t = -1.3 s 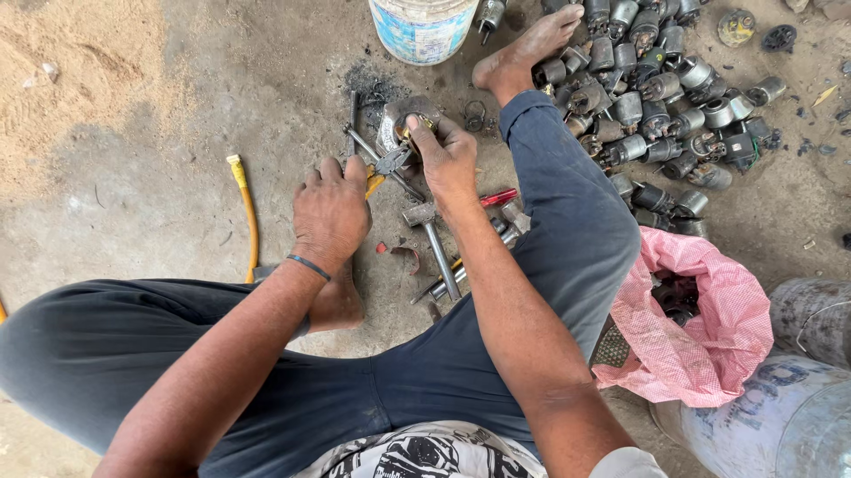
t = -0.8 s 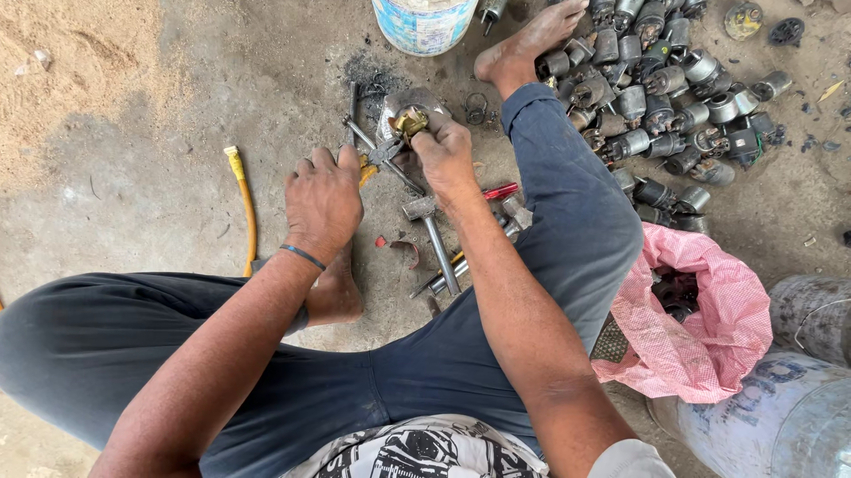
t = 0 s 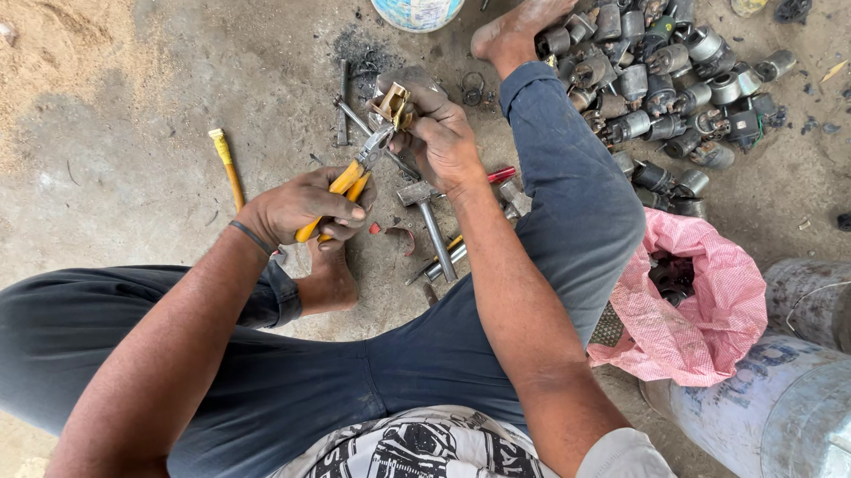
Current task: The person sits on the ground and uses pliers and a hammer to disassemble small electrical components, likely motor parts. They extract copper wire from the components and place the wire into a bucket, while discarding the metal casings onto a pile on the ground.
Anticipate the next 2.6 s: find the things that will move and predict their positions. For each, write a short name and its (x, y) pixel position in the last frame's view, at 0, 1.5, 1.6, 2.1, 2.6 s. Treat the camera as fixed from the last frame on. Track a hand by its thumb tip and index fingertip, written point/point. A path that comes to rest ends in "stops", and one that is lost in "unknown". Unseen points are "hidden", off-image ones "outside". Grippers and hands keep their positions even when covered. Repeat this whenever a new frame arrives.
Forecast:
yellow-handled pliers: (352, 175) (431, 197) (422, 204) (407, 218) (391, 192)
small brass-coloured motor part: (394, 106) (486, 142) (477, 161) (651, 86) hidden
left hand: (364, 221)/(362, 216) (436, 232)/(441, 216) (420, 233)/(429, 219) (396, 240)/(385, 232) (386, 212)/(384, 198)
right hand: (407, 117)/(395, 80) (472, 132)/(471, 123) (466, 144)/(464, 140) (674, 82)/(670, 71) (450, 162)/(456, 164)

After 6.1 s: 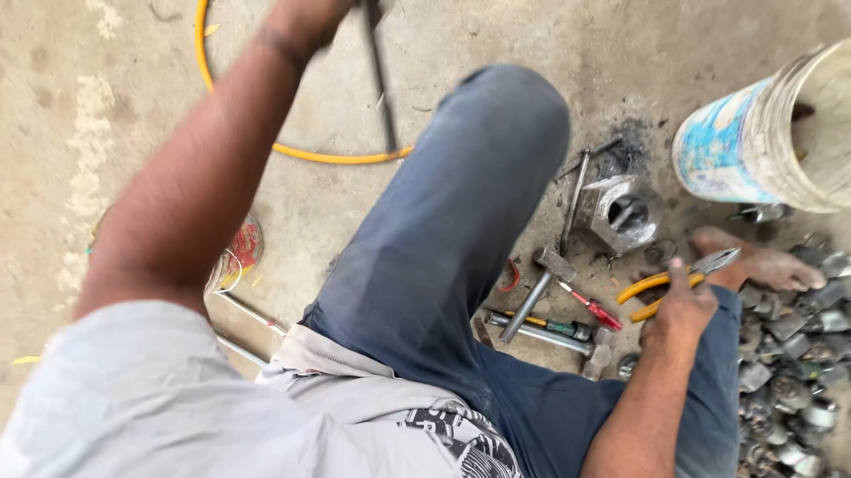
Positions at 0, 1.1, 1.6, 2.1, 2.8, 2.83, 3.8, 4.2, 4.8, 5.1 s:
yellow-handled pliers: (681, 278) (695, 293) (711, 299) (671, 284) hidden hidden hidden hidden (766, 281) (588, 232)
silver cylindrical solenoid with black cap: (761, 212) (761, 212) (761, 212) hidden hidden hidden hidden hidden (750, 128) (673, 106)
right hand: (677, 261)/(673, 263) (692, 267)/(685, 275) (690, 287)/(680, 289) (670, 269)/(657, 274) (772, 221)/(767, 223) (761, 219)/(757, 221) (768, 163)/(765, 169) (753, 121)/(757, 131) (688, 282)/(698, 272) (558, 300)/(526, 250)

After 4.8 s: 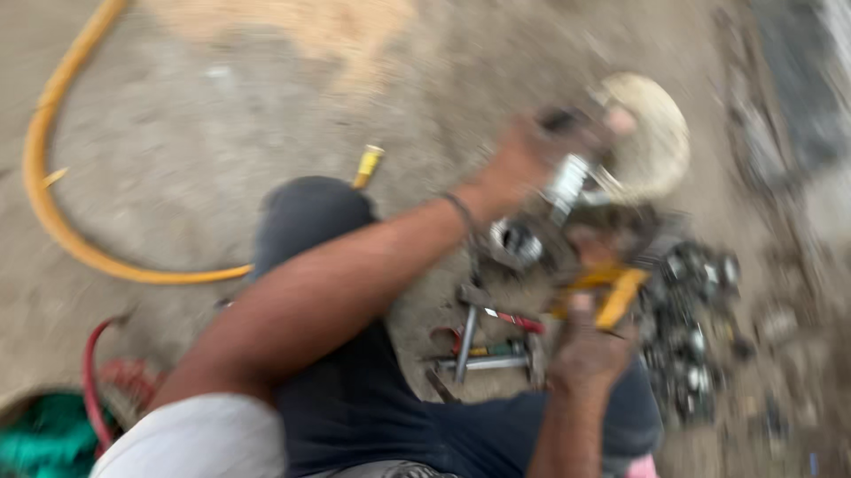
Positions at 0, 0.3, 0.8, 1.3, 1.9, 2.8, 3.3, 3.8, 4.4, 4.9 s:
yellow-handled pliers: (625, 276) (501, 288) (499, 283) (502, 264) (504, 266) (508, 293) (509, 265) (498, 289) (501, 303) (521, 280)
silver cylindrical solenoid with black cap: (574, 153) (524, 154) (515, 176) (491, 156) (495, 175) (488, 194) (489, 183) (506, 209) (499, 208) (494, 185)
left hand: (603, 144)/(617, 127) (599, 125)/(608, 131) (586, 161)/(602, 161) (569, 165)/(542, 159) (591, 198)/(569, 182) (567, 177)/(573, 178) (547, 182)/(540, 156) (574, 234)/(590, 214) (568, 214)/(588, 198) (557, 190)/(560, 164)
right hand: (579, 293)/(582, 282) (499, 352)/(460, 318) (501, 340)/(465, 326) (469, 287)/(475, 295) (467, 302)/(464, 309) (513, 337)/(485, 348) (486, 296)/(475, 298) (501, 328)/(477, 343) (522, 344)/(491, 369) (530, 325)/(501, 339)

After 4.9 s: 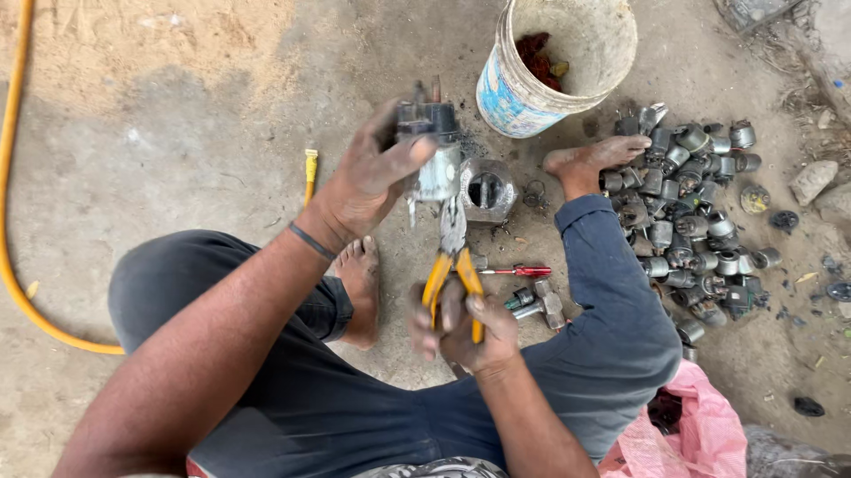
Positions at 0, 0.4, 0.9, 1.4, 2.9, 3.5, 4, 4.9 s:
yellow-handled pliers: (452, 252) (431, 239) (422, 271) (433, 282) (457, 248) (702, 393) (432, 307) (434, 261)
silver cylindrical solenoid with black cap: (429, 149) (415, 149) (429, 169) (422, 173) (397, 139) (395, 153) (394, 167) (398, 170)
left hand: (427, 153)/(445, 114) (453, 151)/(435, 121) (451, 180)/(464, 167) (425, 180)/(462, 155) (396, 162)/(409, 122) (421, 176)/(418, 164) (377, 146)/(408, 142) (443, 176)/(423, 149)
right hand: (472, 298)/(449, 321) (419, 277)/(419, 287) (426, 320)/(416, 332) (456, 334)/(434, 355) (439, 281)/(434, 281) (674, 391)/(691, 358) (445, 391)/(403, 342) (425, 315)/(421, 305)

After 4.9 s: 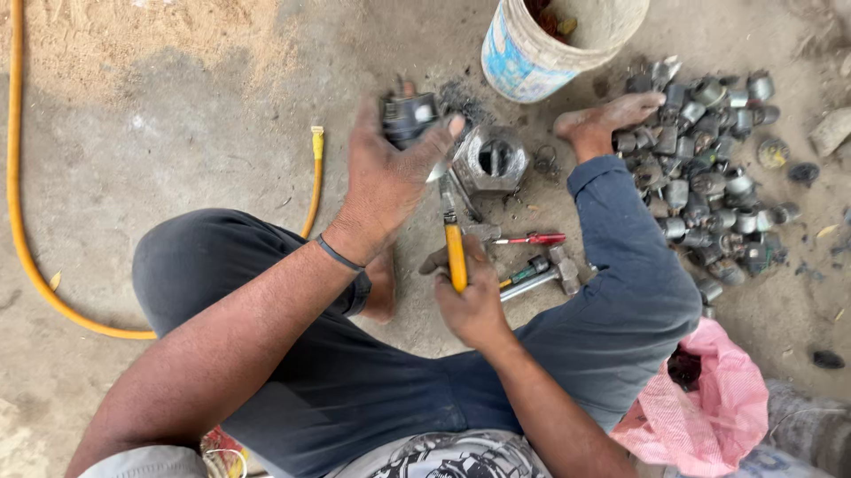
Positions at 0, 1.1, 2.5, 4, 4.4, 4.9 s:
yellow-handled pliers: (451, 228) (430, 273) (449, 260) (460, 218) (448, 246) (451, 219)
silver cylindrical solenoid with black cap: (414, 130) (384, 144) (427, 154) (422, 127) (427, 152) (438, 132)
left hand: (461, 132)/(437, 108) (424, 155)/(452, 147) (432, 157)/(489, 127) (430, 134)/(419, 103) (424, 155)/(469, 112) (440, 155)/(435, 97)
right hand: (444, 282)/(440, 272) (465, 340)/(433, 360) (466, 318)/(441, 326) (440, 262)/(440, 257) (459, 304)/(439, 314) (433, 262)/(439, 250)

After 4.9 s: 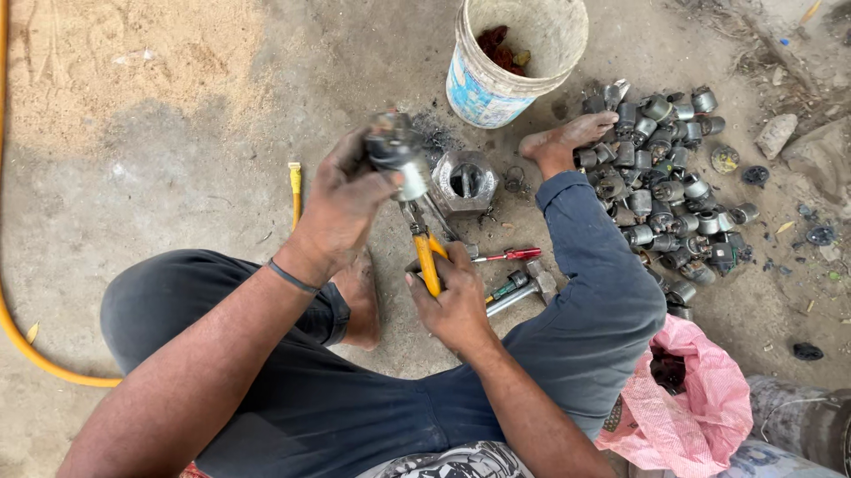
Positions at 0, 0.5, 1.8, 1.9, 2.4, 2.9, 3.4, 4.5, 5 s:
yellow-handled pliers: (422, 239) (426, 269) (468, 267) (462, 262) (470, 266) (460, 285) (466, 289) (405, 283) (404, 292)
silver cylindrical solenoid with black cap: (398, 158) (360, 151) (415, 206) (414, 207) (431, 218) (425, 226) (427, 232) (387, 170) (379, 180)
left hand: (399, 178)/(394, 127) (343, 176)/(345, 143) (426, 222)/(425, 170) (426, 226)/(424, 169) (438, 228)/(433, 178) (444, 252)/(445, 191) (436, 201)/(460, 209) (396, 164)/(393, 125) (398, 171)/(392, 137)
right hand: (408, 282)/(413, 270) (416, 319)/(411, 307) (454, 299)/(461, 278) (451, 294)/(461, 272) (453, 288)/(470, 278) (471, 331)/(463, 345) (450, 326)/(447, 314) (438, 345)/(392, 344) (430, 352)/(414, 383)

